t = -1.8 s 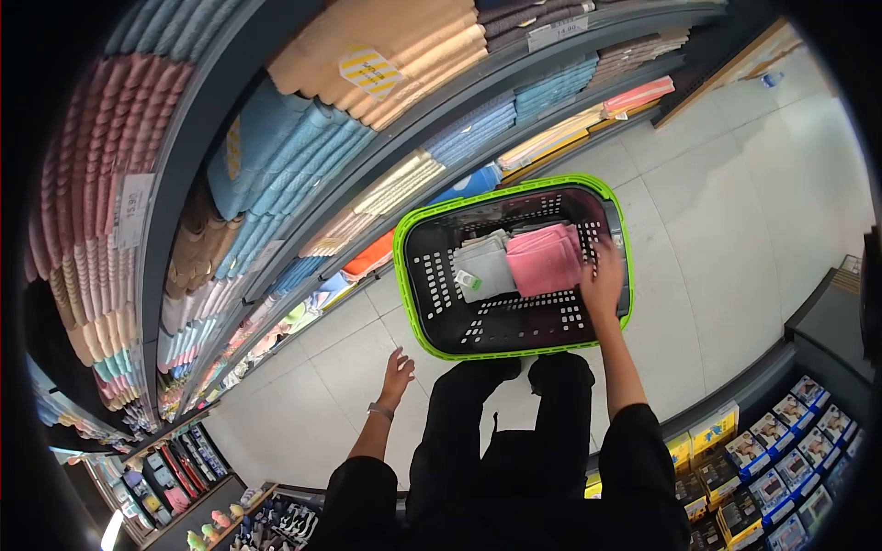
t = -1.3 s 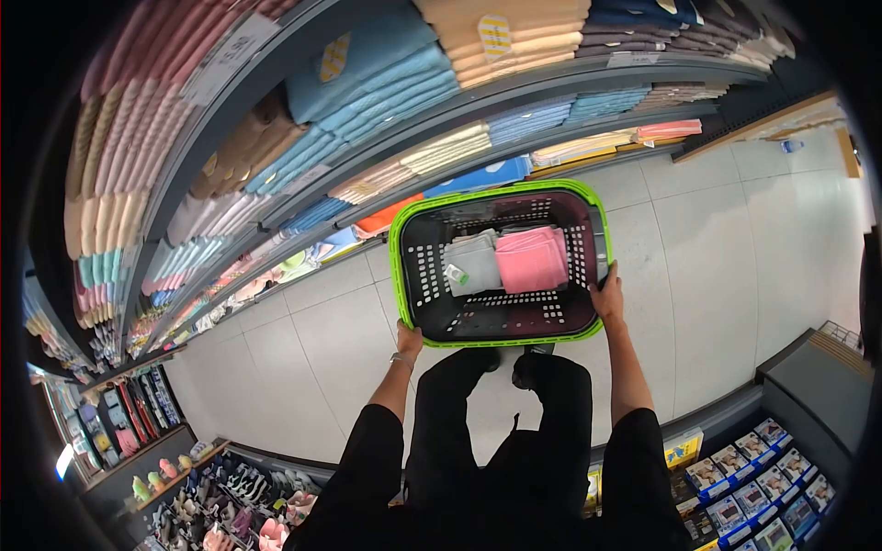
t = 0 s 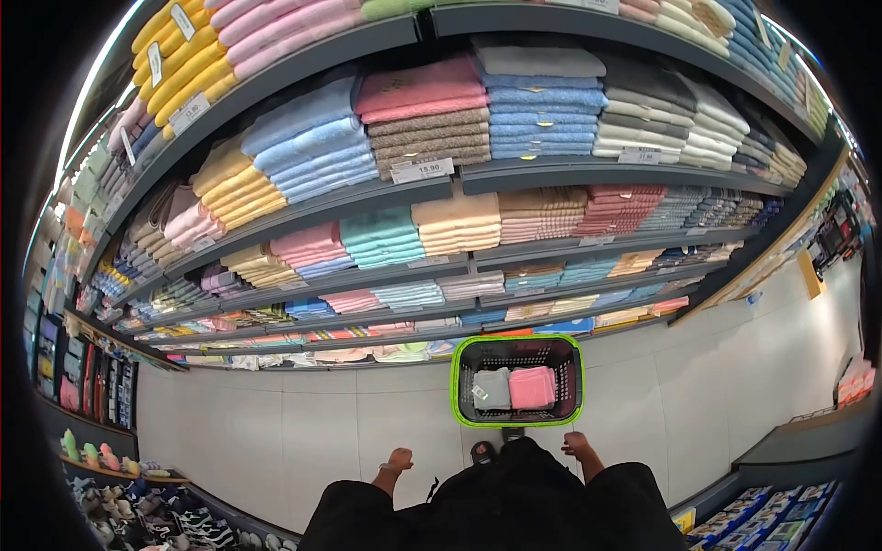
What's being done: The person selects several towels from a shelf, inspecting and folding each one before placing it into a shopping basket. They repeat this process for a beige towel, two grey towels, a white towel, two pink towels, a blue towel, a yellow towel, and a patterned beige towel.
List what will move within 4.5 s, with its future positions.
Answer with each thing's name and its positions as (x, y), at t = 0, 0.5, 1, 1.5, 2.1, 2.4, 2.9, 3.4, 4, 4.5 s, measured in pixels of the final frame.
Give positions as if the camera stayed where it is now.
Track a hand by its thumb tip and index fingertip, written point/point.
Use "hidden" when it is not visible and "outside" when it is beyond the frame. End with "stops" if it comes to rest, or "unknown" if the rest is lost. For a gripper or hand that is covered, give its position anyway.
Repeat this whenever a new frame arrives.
light blue towel: (303, 117) (303, 117) (303, 117) (335, 102) (379, 270) (421, 320) (428, 342) (395, 357) (375, 359) (423, 382)
left hand: (416, 457)/(413, 455) (413, 406)/(417, 406) (288, 148)/(282, 127) (291, 124)/(292, 97) (328, 311)/(332, 281) (359, 313)/(348, 269) (371, 315)/(375, 302) (353, 335)/(359, 312) (341, 343)/(345, 331) (393, 369)/(398, 358)
right hand: (564, 436)/(563, 436) (546, 396)/(545, 397) (532, 409)/(534, 405) (456, 380)/(458, 377) (364, 269)/(356, 265) (418, 310)/(400, 304) (463, 317)/(433, 311) (416, 353)/(425, 330) (395, 373)/(401, 357) (442, 398)/(448, 384)

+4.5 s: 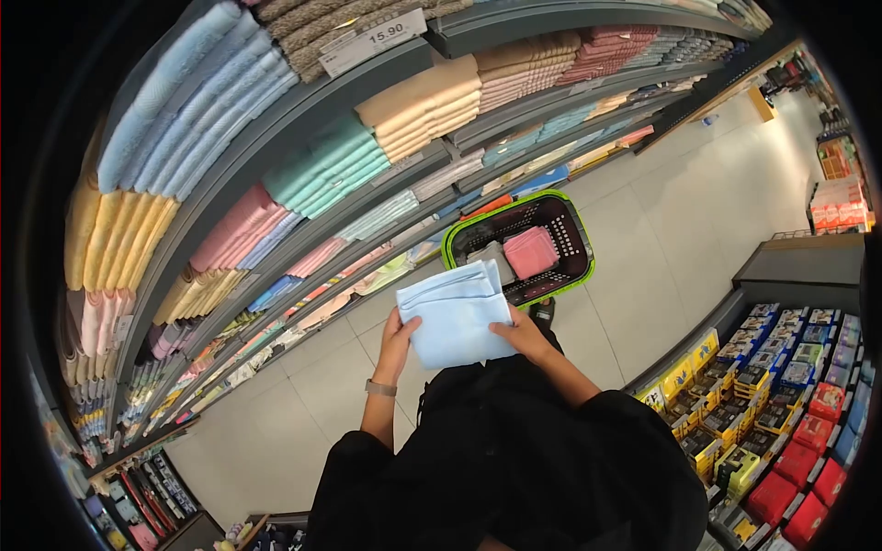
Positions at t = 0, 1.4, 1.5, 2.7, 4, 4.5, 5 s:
light blue towel: (456, 315) (499, 254) (500, 251) (458, 325) stops
yellow towel: (83, 220) (83, 220) (83, 220) (83, 220) (75, 207) (60, 334) (244, 361)
left hand: (416, 319)/(412, 302) (440, 387)/(440, 386) (435, 386)/(435, 387) (338, 344)/(342, 337) (84, 230)/(71, 201) (75, 381)/(48, 360) (259, 395)/(217, 363)
right hand: (492, 326)/(487, 305) (510, 275)/(514, 268) (512, 278)/(518, 270) (502, 316)/(503, 319) (480, 316)/(477, 311) (209, 335)/(199, 338) (281, 307)/(251, 319)

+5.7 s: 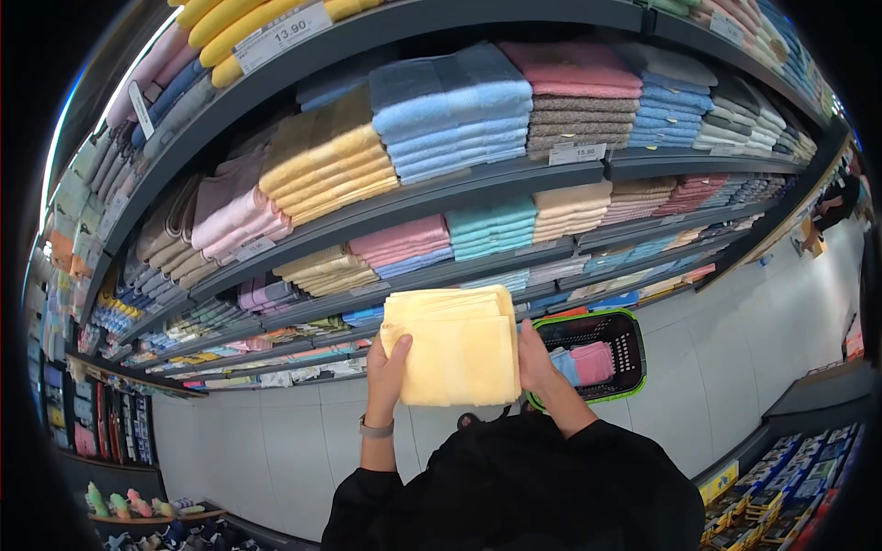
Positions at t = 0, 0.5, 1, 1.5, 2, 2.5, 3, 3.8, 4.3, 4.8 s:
black shopping basket with green rim: (586, 360) (586, 360) (586, 360) (586, 360) (586, 360) (586, 360) (586, 360) (572, 359) (511, 386) (487, 394)
yellow towel: (452, 347) (463, 357) (483, 390) (475, 406) (494, 422) (584, 384) (579, 376) (504, 394) stops
left hand: (406, 335)/(407, 324) (410, 355)/(407, 331) (489, 372)/(486, 354) (497, 427)/(487, 416) (495, 426)/(489, 411) (506, 442)/(498, 436) (532, 518)/(531, 521) (525, 524)/(530, 524) (504, 536)/(509, 535) (476, 538)/(480, 536)
right hand: (516, 321)/(485, 323) (502, 357)/(491, 339) (568, 372)/(554, 360) (570, 410)/(562, 391) (566, 444)/(561, 423) (616, 380)/(616, 370) (615, 355)/(613, 354) (619, 359)/(628, 342) (558, 377)/(568, 357) (548, 397)/(559, 382)

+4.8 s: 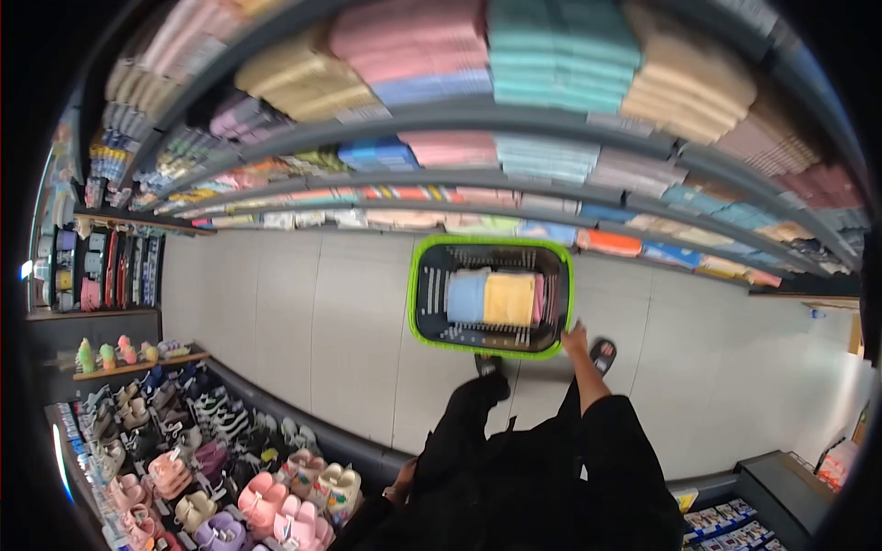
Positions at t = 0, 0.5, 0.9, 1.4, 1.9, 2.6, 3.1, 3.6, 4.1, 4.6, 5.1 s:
light pink towel: (173, 13) (173, 13) (173, 13) (173, 13) (173, 13) hidden (179, 244) (267, 302) (270, 308) (280, 287) (291, 299)
left hand: (416, 462)/(422, 459) (399, 420)/(407, 416) (392, 405)/(398, 401) (321, 336)/(329, 339) (120, 119)/(116, 108) unknown
right hand: (561, 330)/(580, 317) (570, 395)/(568, 397) (539, 352)/(537, 353) (473, 331)/(476, 334) (433, 339)/(433, 344) (344, 257)/(346, 249) unknown

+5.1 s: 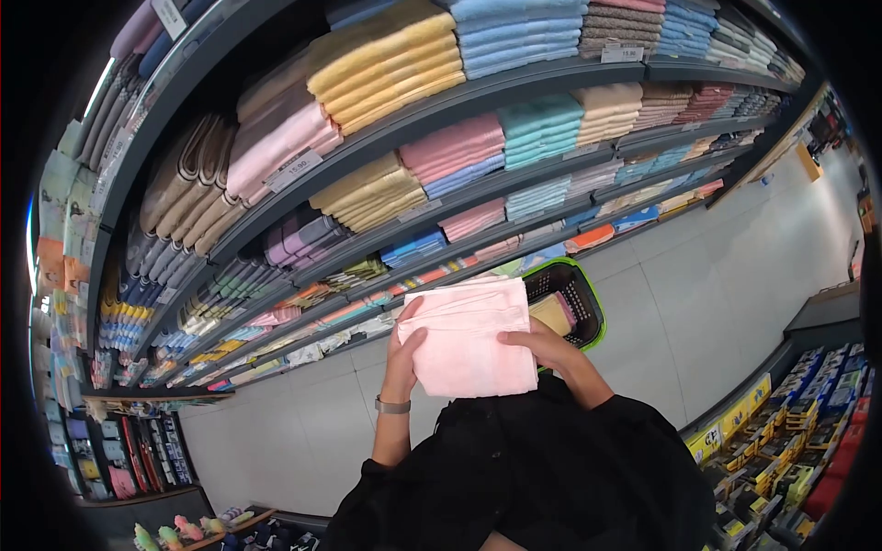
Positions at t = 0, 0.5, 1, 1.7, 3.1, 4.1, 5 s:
light pink towel: (469, 337) (497, 336) (498, 357) (450, 401) (484, 390) (508, 382) (521, 339)
left hand: (424, 330)/(422, 303) (461, 323)/(435, 301) (448, 344)/(444, 330) (423, 427)/(419, 412) (460, 401)/(453, 389) (497, 409)/(487, 400) (492, 494)/(495, 494)
right hand: (502, 334)/(492, 317) (545, 342)/(536, 317) (545, 357)/(535, 336) (468, 393)/(463, 381) (520, 391)/(511, 372) (540, 372)/(531, 360) (527, 335)/(526, 328)

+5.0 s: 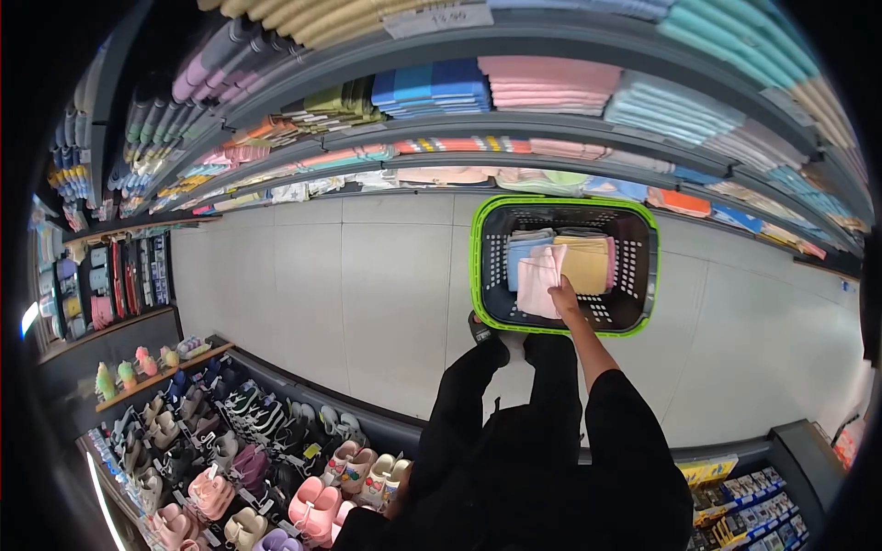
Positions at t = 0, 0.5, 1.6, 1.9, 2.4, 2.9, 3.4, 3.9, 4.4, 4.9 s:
light pink towel: (540, 281) (528, 265) stops
patterned beige towel: hidden hidden hidden hidden hidden hidden hidden (98, 157) (272, 284) (283, 293)
left hand: (415, 457)/(420, 456) (407, 452)/(415, 451) (399, 409)/(405, 403) (339, 370)/(346, 365) (91, 211)/(93, 201) unknown
right hand: (550, 286)/(554, 275) (543, 297)/(552, 291) (571, 365)/(569, 364) (500, 350)/(500, 350) (484, 351)/(485, 351) (525, 359)/(523, 358) (480, 305)/(480, 304) (51, 308)/(62, 265) (154, 343)/(160, 281) (219, 339)/(229, 291)

